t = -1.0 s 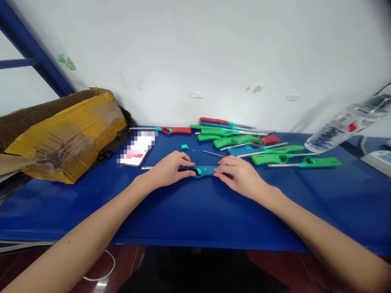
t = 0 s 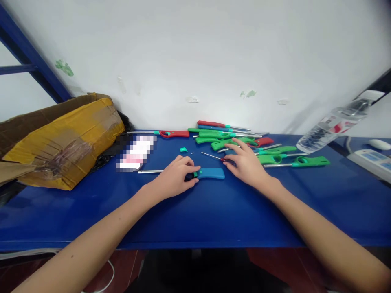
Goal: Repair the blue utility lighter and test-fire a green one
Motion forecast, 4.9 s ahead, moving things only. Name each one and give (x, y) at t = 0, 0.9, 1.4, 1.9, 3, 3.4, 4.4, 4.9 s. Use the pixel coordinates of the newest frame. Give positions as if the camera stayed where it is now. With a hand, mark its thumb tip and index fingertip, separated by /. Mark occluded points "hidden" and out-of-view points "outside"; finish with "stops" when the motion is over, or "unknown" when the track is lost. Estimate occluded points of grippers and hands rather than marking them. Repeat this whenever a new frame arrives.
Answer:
blue utility lighter: (197, 173) (195, 177) (198, 177) (194, 178) (203, 175) (205, 176) (202, 174) (201, 175)
small red-handled screwdriver: (222, 160) (224, 166) (222, 153) (217, 158) (214, 155) (214, 157) (221, 151) (211, 157)
tiny screw: (192, 153) (192, 153) (192, 153) (192, 153) (192, 153) (192, 153) (192, 153) (202, 165)
left hand: (198, 180)/(203, 170) (197, 169)/(201, 173) (202, 178)/(204, 172) (202, 179)/(206, 172) (202, 176)/(205, 172) (204, 173)/(204, 173) (202, 168)/(195, 173) (200, 166)/(196, 170)
right hand: (226, 161)/(224, 161) (215, 170)/(214, 172) (225, 153)/(215, 156) (220, 159)/(215, 158) (215, 155)/(211, 155) (214, 157)/(209, 156) (225, 151)/(217, 148) (203, 164)/(206, 166)

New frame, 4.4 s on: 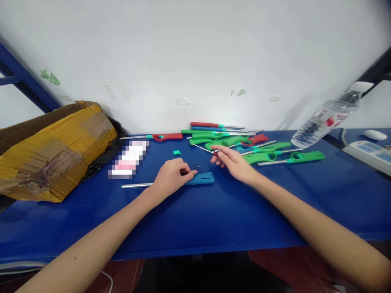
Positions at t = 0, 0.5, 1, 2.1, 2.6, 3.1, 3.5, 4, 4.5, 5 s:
small red-handled screwdriver: (214, 152) (204, 159) (197, 160) (202, 151) (210, 154) (212, 158) (210, 162) (208, 162) (212, 157) (212, 146)
tiny screw: (199, 166) (195, 168) (193, 169) (190, 158) (183, 160) (187, 164) (194, 167) (196, 168) (197, 160) (183, 153)
left hand: (195, 171)/(189, 177) (194, 169)/(190, 173) (192, 170)/(186, 171) (187, 161)/(190, 161) (182, 160)/(182, 160) (187, 164)/(186, 165) (190, 166)/(192, 169) (191, 167)/(196, 168) (198, 161)/(198, 161) (185, 155)/(183, 153)
right hand: (218, 152)/(210, 150) (196, 167)/(200, 168) (196, 168)/(194, 169) (193, 157)/(193, 162) (207, 158)/(204, 166) (197, 166)/(198, 167) (194, 169)/(194, 171) (196, 170)/(197, 174) (197, 162)/(198, 165) (214, 149)/(215, 146)

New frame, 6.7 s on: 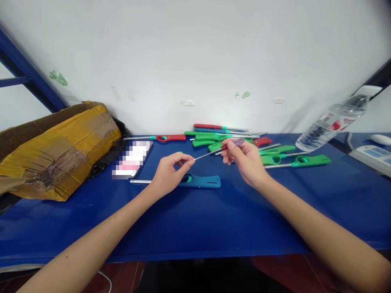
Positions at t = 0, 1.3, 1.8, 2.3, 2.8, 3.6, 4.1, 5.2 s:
small red-handled screwdriver: (221, 149) (217, 152) (218, 153) (219, 155) (228, 159) (228, 167) (222, 171) (233, 150)
left hand: (193, 162)/(194, 163) (196, 166)/(195, 156) (189, 169)/(192, 170) (191, 169)/(191, 173) (198, 162)/(196, 167) (206, 188)/(207, 177) (202, 182)/(203, 173) (203, 183)/(202, 174)
right hand: (228, 142)/(223, 145) (223, 146)/(221, 142) (220, 148)/(218, 147) (220, 147)/(219, 147) (215, 160)/(213, 159) (218, 169)/(215, 170) (221, 171)/(216, 174) (229, 150)/(221, 150)

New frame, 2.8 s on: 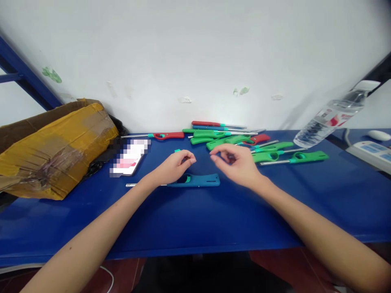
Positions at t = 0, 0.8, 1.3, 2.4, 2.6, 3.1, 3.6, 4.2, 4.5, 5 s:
small red-handled screwdriver: (226, 155) (226, 164) (221, 168) (231, 147) (230, 147) (230, 148) (225, 149) (218, 151) (219, 147) (220, 145)
left hand: (196, 159)/(194, 164) (204, 185)/(205, 175) (200, 179)/(201, 171) stops
right hand: (212, 157)/(211, 156) (216, 166)/(213, 167) (219, 168)/(214, 171) (227, 146)/(219, 147) (229, 141)/(225, 145) (231, 138)/(227, 142) (224, 143)/(221, 147) (224, 138)/(219, 154) (218, 135)/(207, 139) (222, 131)/(213, 137)

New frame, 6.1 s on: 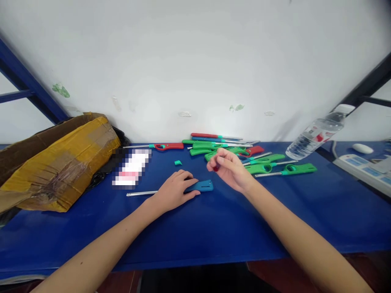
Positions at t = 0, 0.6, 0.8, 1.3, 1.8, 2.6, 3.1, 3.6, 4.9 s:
small red-handled screwdriver: (216, 165) (219, 161) (217, 166) (221, 167) (223, 161) (222, 164) (223, 161) (218, 162) (219, 162)
left hand: (199, 192)/(199, 182) (153, 152)/(143, 144) (148, 161)/(128, 149) (147, 162)/(131, 153) (192, 190)/(196, 178) (192, 189)/(195, 177) (175, 198)/(186, 175) (188, 191)/(194, 177) (185, 188)/(191, 177)
right hand: (217, 158)/(219, 160) (221, 149)/(214, 158) (217, 156)/(213, 162) (216, 160)/(212, 163) (228, 148)/(221, 153) (220, 156)/(223, 157) (230, 146)/(219, 155) (220, 156)/(222, 157) (223, 152)/(219, 155)

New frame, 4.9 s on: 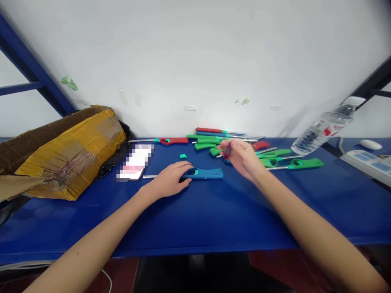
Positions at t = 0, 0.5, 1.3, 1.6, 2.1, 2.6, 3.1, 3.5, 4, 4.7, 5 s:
blue utility lighter: (197, 174) (198, 173) (198, 173) (198, 173) (198, 174) (199, 173) (197, 163) (192, 171) (200, 161) (193, 170) (193, 168)
small red-handled screwdriver: (227, 152) (229, 151) (229, 151) (228, 152) (229, 151) (236, 145) (211, 154) (208, 159) stops
left hand: (191, 180)/(196, 169) (193, 178)/(196, 168) (192, 178)/(196, 167) (192, 177)/(196, 168) (192, 177)/(196, 168) (192, 178)/(196, 169) (188, 170)/(192, 163) (188, 173)/(186, 171) (187, 165)/(190, 158) (196, 163)/(193, 166) (195, 165)/(194, 168)
right hand: (231, 141)/(226, 146) (235, 135)/(224, 143) (234, 135)/(226, 144) (229, 139)/(223, 145) (234, 134)/(226, 144) (243, 133)/(236, 137) (216, 161)/(213, 156) (222, 151)/(215, 153) (206, 165)/(202, 171) (203, 179)/(205, 189) (203, 180)/(207, 191)

